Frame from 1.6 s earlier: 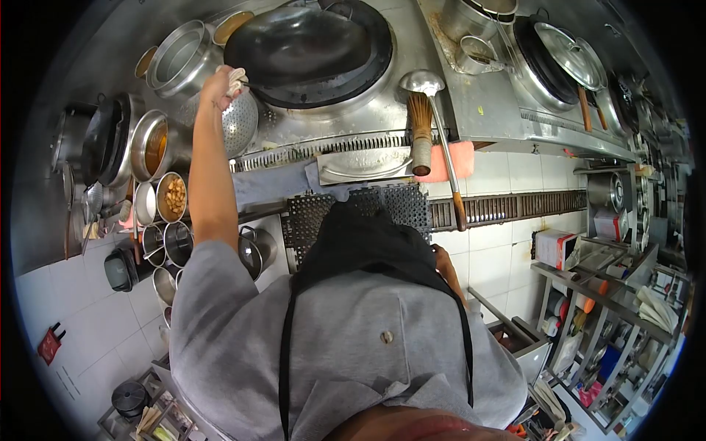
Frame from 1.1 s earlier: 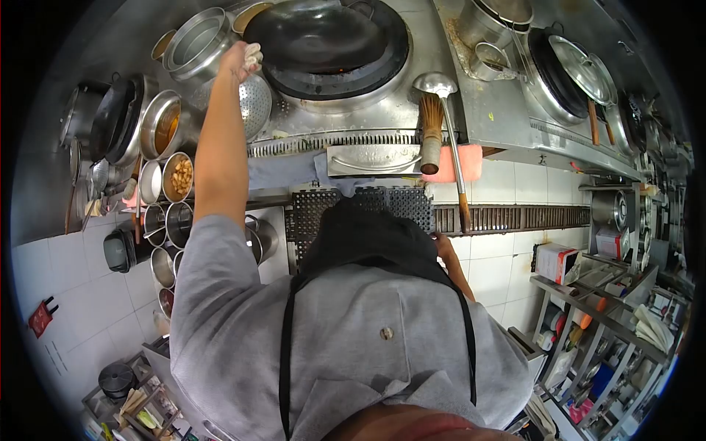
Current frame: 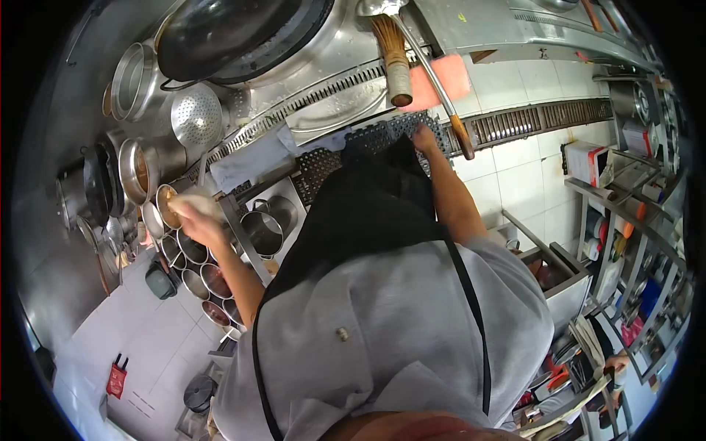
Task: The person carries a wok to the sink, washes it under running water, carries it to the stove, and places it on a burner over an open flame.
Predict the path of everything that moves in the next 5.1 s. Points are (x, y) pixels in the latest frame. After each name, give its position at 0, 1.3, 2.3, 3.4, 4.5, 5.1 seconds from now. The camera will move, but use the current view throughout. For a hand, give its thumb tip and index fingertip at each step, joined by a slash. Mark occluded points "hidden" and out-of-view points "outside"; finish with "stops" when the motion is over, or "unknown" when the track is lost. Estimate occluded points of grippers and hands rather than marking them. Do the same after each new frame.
small beige cloth: (196, 206) (315, 250) (268, 217) (240, 163) stops
left hand: (185, 201)/(193, 200) (318, 247)/(320, 251) (270, 215)/(262, 212) (349, 220)/(347, 217) (379, 188)/(374, 190) (406, 204)/(395, 192)
right hand: (414, 131)/(415, 125) (408, 200)/(403, 192) outside outside (510, 436)/(516, 426) (468, 258)/(456, 259)

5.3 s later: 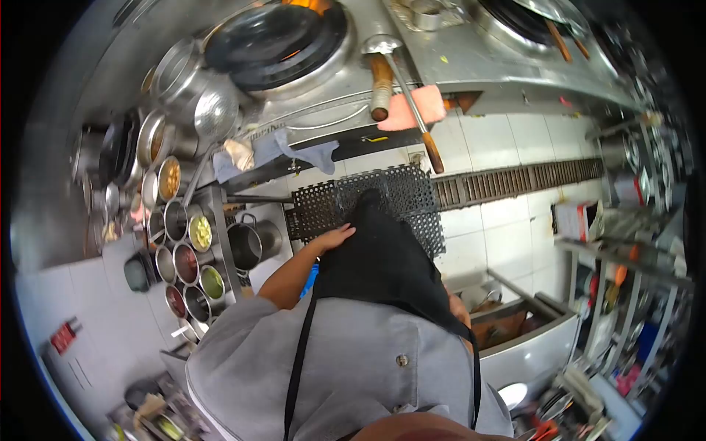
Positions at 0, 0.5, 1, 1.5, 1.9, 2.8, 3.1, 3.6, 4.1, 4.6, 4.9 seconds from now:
left hand: (355, 229)/(350, 226) (319, 306)/(333, 319) (315, 281)/(332, 298) (299, 110)/(297, 112) (315, 109)/(312, 113) (316, 110)/(313, 114) (314, 107)/(311, 113) (314, 106)/(309, 112) (319, 134)/(315, 123) (321, 148)/(314, 123) (318, 148)/(313, 123)
right hand: (445, 285)/(437, 292) (453, 286)/(448, 293) (449, 282)/(440, 296) (386, 113)/(390, 103) (355, 135)/(347, 111) (356, 138)/(350, 111) stops

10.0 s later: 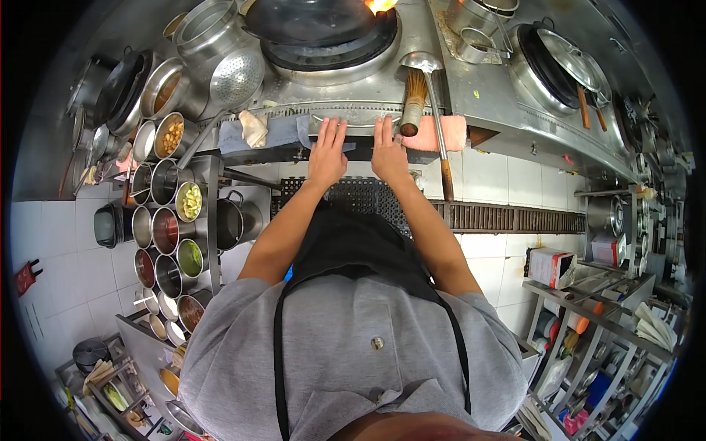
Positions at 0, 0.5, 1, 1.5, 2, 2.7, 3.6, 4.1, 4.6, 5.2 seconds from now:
metal tongs: (489, 47) (489, 47) (489, 47) (489, 47) (489, 47) (489, 47) (489, 48) (485, 45) (481, 55) (363, 107)
right hand: (382, 151)/(384, 120) (382, 151)/(384, 120) (382, 151)/(384, 120) (382, 151)/(383, 120) (383, 151)/(384, 119) (434, 169)/(447, 146) (498, 53)/(509, 49) (494, 61)/(500, 65) (490, 74)/(495, 79) (381, 131)/(389, 128)

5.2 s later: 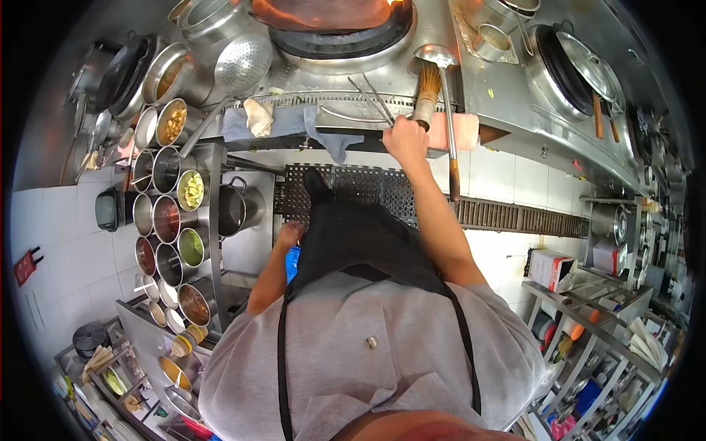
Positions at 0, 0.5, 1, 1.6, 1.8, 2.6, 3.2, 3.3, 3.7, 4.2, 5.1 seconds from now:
metal tongs: (375, 103) (362, 98) (360, 93) (372, 91) stops
left hand: (301, 225)/(303, 227) (326, 149)/(322, 121) (335, 142)/(333, 111) (347, 144)/(344, 113) (346, 144)/(344, 112) (348, 149)/(343, 111) stops
right hand: (392, 127)/(400, 125) (379, 113)/(388, 115) stops

